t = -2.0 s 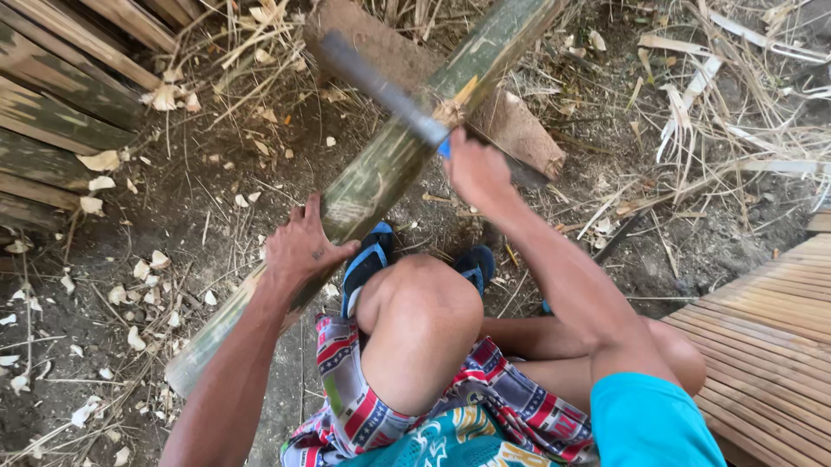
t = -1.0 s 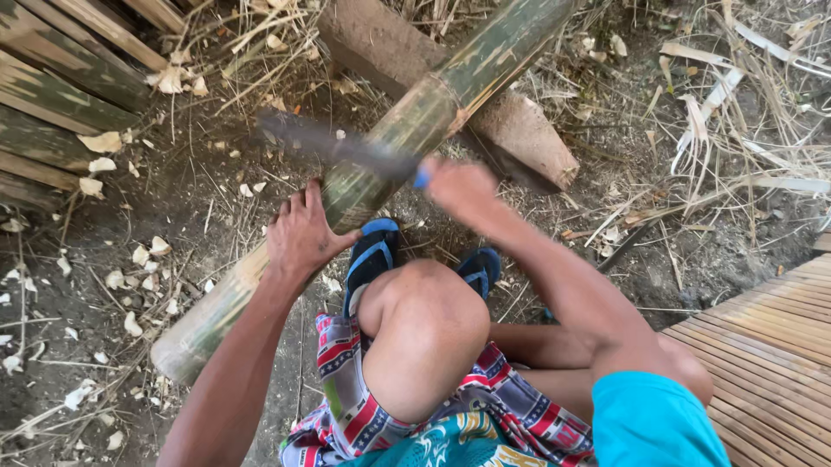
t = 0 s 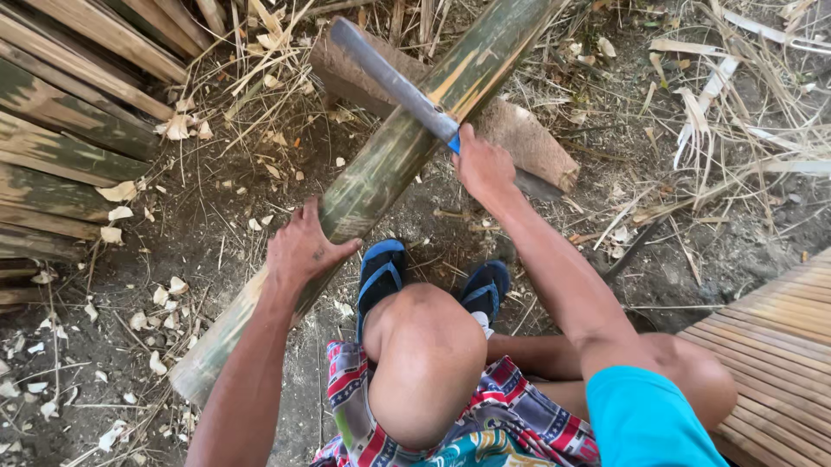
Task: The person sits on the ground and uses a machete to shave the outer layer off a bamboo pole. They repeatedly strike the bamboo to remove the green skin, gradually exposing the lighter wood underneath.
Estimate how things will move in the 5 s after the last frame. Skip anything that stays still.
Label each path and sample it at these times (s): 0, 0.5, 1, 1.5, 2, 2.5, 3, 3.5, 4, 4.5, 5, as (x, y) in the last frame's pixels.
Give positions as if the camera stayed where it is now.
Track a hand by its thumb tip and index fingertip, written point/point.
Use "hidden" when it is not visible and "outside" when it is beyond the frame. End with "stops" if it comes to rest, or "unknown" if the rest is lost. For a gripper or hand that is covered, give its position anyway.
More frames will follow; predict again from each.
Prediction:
blue-handled machete: (405, 91) (531, 49) (470, 65) (453, 89) (379, 146) (363, 195) (367, 184) (503, 75) (437, 98) (466, 100) (443, 117)
green bamboo pole: (367, 185) (363, 192) (358, 192) (356, 197) (377, 206) (378, 206) (377, 205) (376, 206) (378, 208) (382, 207) (374, 211)
left hand: (356, 249)/(309, 201) (359, 245)/(309, 196) (353, 243)/(307, 195) (352, 240)/(308, 197) (376, 263)/(333, 203) (376, 261)/(332, 201) (373, 257)/(334, 203) (372, 258)/(332, 199) (371, 256)/(332, 199) (374, 262)/(342, 203) (373, 272)/(330, 201)
right hand: (457, 147)/(458, 159) (526, 102)/(545, 98) (484, 129)/(489, 120) (483, 155)/(493, 143) (444, 200)/(452, 187) (456, 200)/(458, 192) (452, 196)/(452, 187) (518, 130)/(526, 121) (481, 162)/(486, 152) (515, 162)/(522, 153) (486, 181)/(506, 161)

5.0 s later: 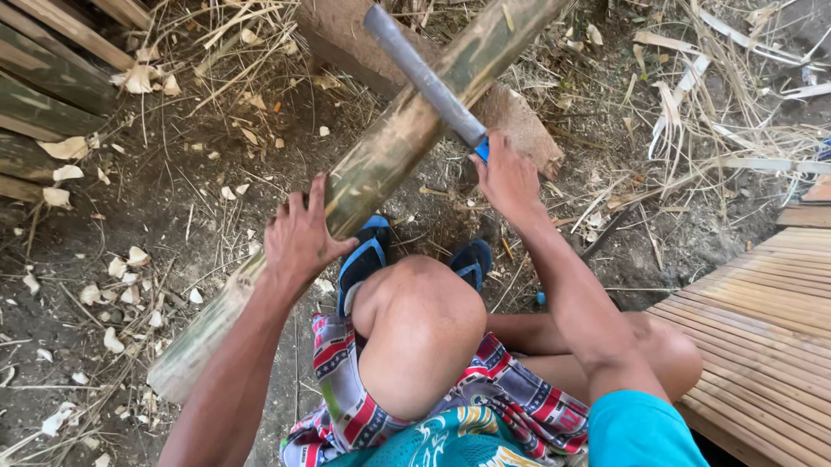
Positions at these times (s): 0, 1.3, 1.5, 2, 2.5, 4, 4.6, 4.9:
blue-handled machete: (434, 90) (360, 142) (404, 84) (408, 86) (420, 90) (375, 123) (488, 64) (362, 173)
right hand: (475, 158)/(495, 138) (449, 166)/(449, 157) (456, 157)/(456, 146) (467, 153)/(464, 156) (477, 159)/(481, 144) (458, 180)/(452, 163) (515, 125)/(514, 109) (454, 183)/(449, 174)

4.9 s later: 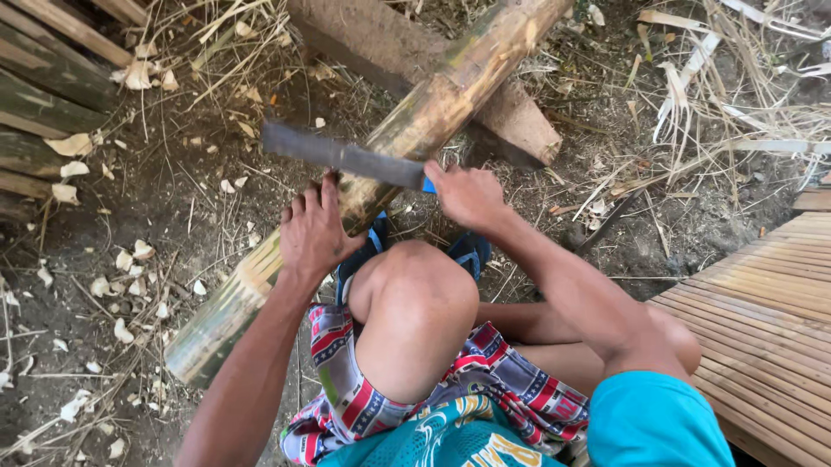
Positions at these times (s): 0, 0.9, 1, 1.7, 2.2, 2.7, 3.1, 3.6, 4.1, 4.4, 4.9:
blue-handled machete: (357, 162) (524, 55) (498, 63) (434, 73) (507, 46) (406, 78) (517, 52) (408, 73) (452, 69) (345, 168) (424, 76)
right hand: (451, 171)/(446, 161) (522, 131)/(535, 115) (516, 142)/(528, 125) (489, 142)/(489, 131) (527, 117)/(530, 104) (463, 159)/(467, 144) (524, 119)/(531, 106) (476, 151)/(472, 140) (496, 155)/(502, 146) (444, 186)/(439, 178) (492, 130)/(496, 140)

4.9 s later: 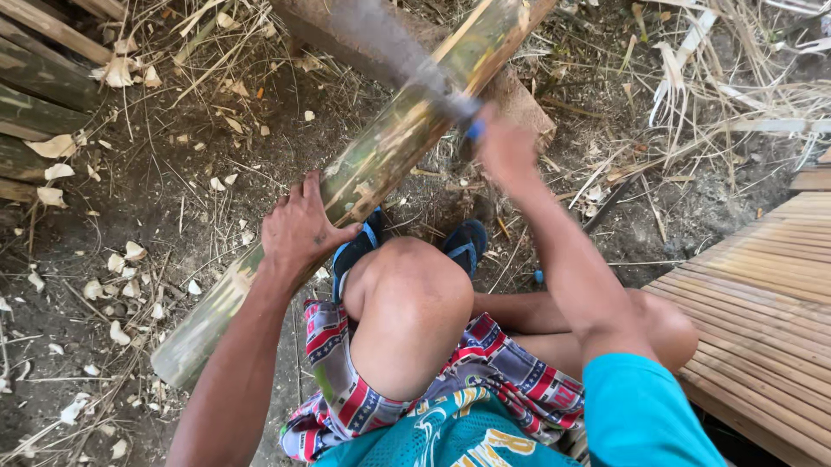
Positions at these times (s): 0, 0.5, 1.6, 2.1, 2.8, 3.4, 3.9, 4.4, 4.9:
blue-handled machete: (413, 67) (384, 80) (373, 145) (490, 33) (479, 44) (498, 30) (472, 27) (412, 49) (426, 61)
green bamboo pole: (356, 182) (354, 186) (367, 186) (367, 179) (365, 152) (405, 144) (427, 108) (323, 167) (360, 186)
left hand: (361, 231)/(308, 170) (362, 233)/(309, 173) (371, 235)/(321, 175) (366, 235)/(315, 173) (452, 111)/(409, 63) (460, 92)/(435, 98) (451, 73)/(437, 97) (316, 231)/(277, 161) (340, 187)/(321, 167)
right hand: (484, 120)/(488, 131) (465, 147)/(465, 136) (473, 154)/(463, 146) (528, 118)/(526, 102) (506, 133)/(520, 105) (519, 122)/(533, 100) (523, 91)/(521, 75) (489, 89)/(484, 76) (479, 144)/(489, 118)

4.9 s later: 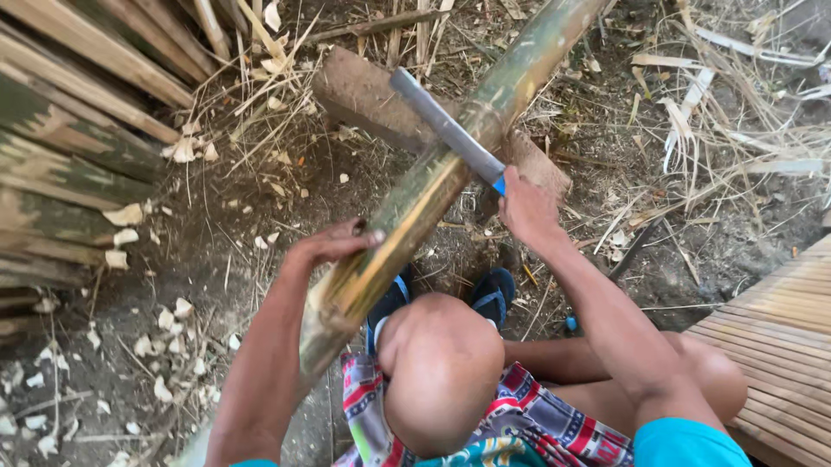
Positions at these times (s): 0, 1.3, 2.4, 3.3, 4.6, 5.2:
blue-handled machete: (453, 134) (379, 180) (442, 135) (458, 122) (470, 119) (472, 128)
green bamboo pole: (393, 240) (384, 238) (371, 252) (360, 249) (355, 254) (355, 254)
left hand: (377, 242)/(359, 223) (391, 274)/(346, 229) (390, 283)/(345, 230) (382, 275)/(338, 219) (386, 271)/(338, 220) (384, 268)/(338, 219)
right hand: (502, 202)/(511, 179) (439, 230)/(450, 215) (494, 182)/(500, 166) (498, 186)/(515, 170) (493, 188)/(499, 181) (504, 192)/(513, 182)

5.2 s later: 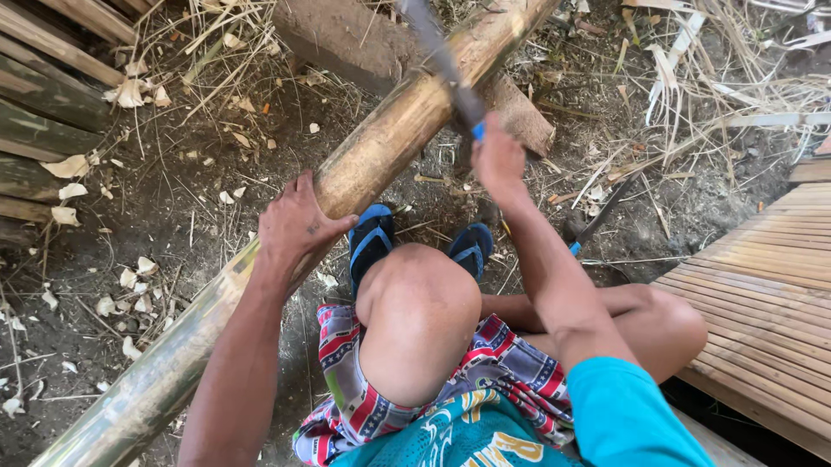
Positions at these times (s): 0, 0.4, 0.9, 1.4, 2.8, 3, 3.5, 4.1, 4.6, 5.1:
blue-handled machete: (445, 67) (351, 145) (470, 44) (421, 59) (384, 72) (373, 86) (480, 58) (456, 55) (418, 70) (443, 67)
green bamboo pole: (325, 210) (335, 208) (335, 208) (327, 207) (323, 206) (317, 212) (322, 206) (336, 212) (341, 212) (346, 209)
left hand: (356, 223)/(304, 173) (366, 229)/(314, 174) (358, 225)/(314, 186) (347, 223)/(306, 166) (360, 220)/(307, 166) (354, 222)/(304, 170) (356, 222)/(308, 168) (364, 232)/(313, 174) (371, 234)/(320, 176) (351, 224)/(330, 181)
right hand: (481, 139)/(491, 127) (434, 190)/(437, 176) (506, 120)/(513, 106) (464, 143)/(476, 125) (455, 147)/(457, 124) (443, 153)/(446, 132) (500, 138)/(512, 120) (500, 131)/(501, 116) (492, 138)/(486, 130) (502, 141)/(506, 129)

